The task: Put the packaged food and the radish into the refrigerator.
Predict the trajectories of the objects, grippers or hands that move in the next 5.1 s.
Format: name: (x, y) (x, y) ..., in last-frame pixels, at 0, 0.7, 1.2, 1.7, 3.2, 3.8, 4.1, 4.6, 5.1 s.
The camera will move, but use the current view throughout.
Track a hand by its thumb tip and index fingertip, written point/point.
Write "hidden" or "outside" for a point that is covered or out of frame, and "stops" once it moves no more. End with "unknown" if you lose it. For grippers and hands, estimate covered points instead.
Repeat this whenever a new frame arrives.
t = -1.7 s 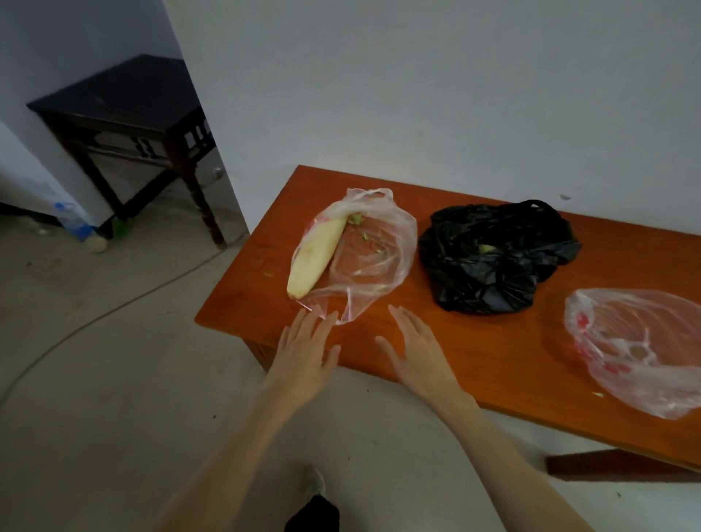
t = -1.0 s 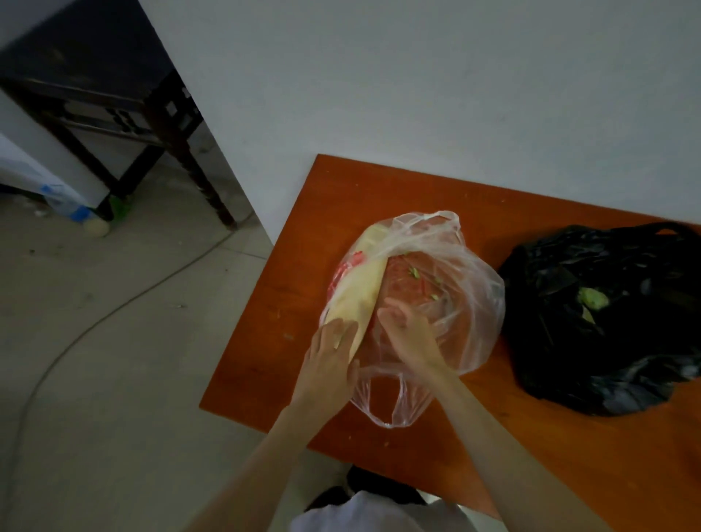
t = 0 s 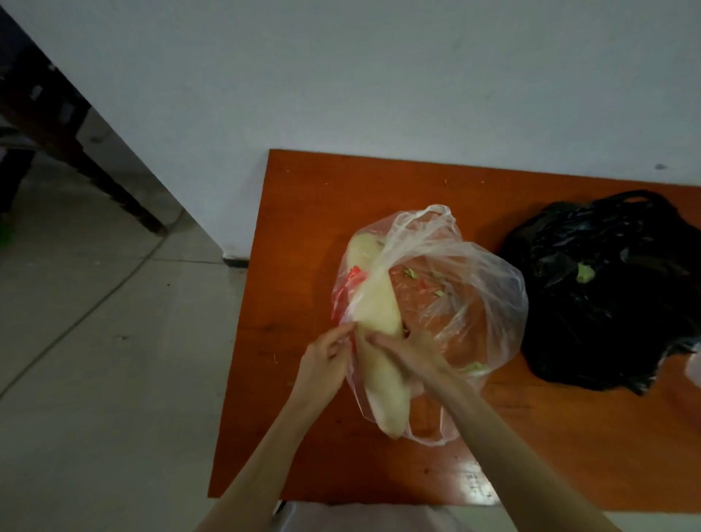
white radish: (378, 332) (465, 442) outside outside hidden hidden hidden hidden hidden
left hand: (348, 335)/(355, 316) (477, 384)/(449, 358) outside outside unknown
right hand: (365, 332)/(384, 319) (475, 455)/(474, 435) outside outside unknown

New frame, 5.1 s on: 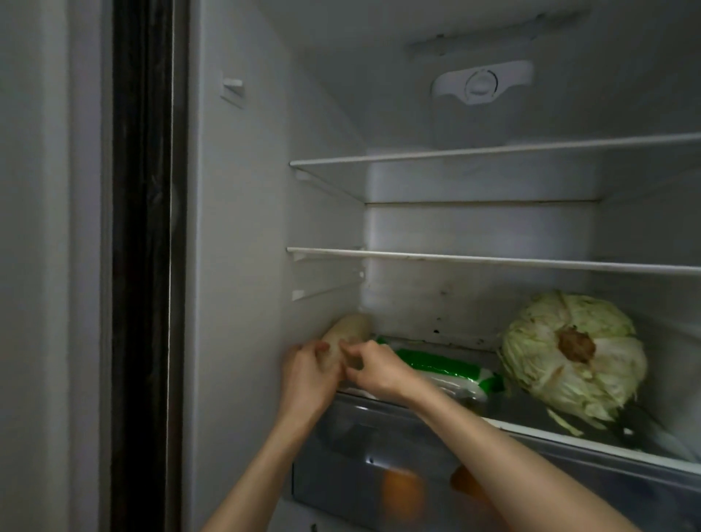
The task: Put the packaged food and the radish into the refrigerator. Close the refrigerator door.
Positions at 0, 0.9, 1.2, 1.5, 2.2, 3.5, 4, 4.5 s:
white radish: (343, 339) (327, 349) (327, 349) (327, 349) (327, 349) hidden hidden hidden
refrigerator door with torn papers and red cans: (53, 263) (53, 263) (53, 263) (53, 263) (53, 263) (178, 280) (260, 278) (331, 261)
left hand: (336, 361)/(325, 346) (309, 480)/(304, 399) outside/(214, 486) unknown
right hand: (340, 369)/(339, 344) (358, 454)/(370, 377) outside unknown

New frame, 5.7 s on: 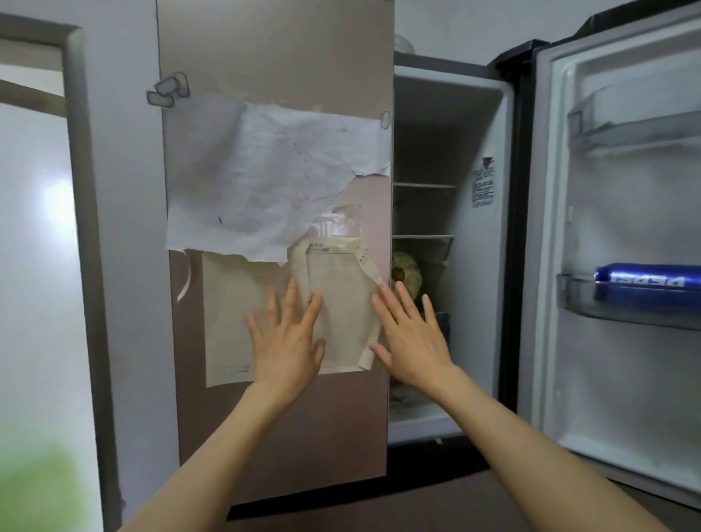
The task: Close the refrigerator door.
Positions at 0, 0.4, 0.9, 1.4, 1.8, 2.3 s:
refrigerator door with blue Pepsi can: (619, 258) (619, 258) (619, 258) (636, 255) (579, 264) (490, 251)
left hand: (324, 336)/(320, 288) (493, 339)/(492, 291) (673, 339)/(679, 272) (593, 326)/(591, 270) (467, 313)/(457, 268) (349, 312)/(344, 271)
right hand: (368, 337)/(373, 284) (571, 333)/(576, 285) outside (670, 334)/(644, 292) (627, 316)/(620, 259) (456, 311)/(444, 265)

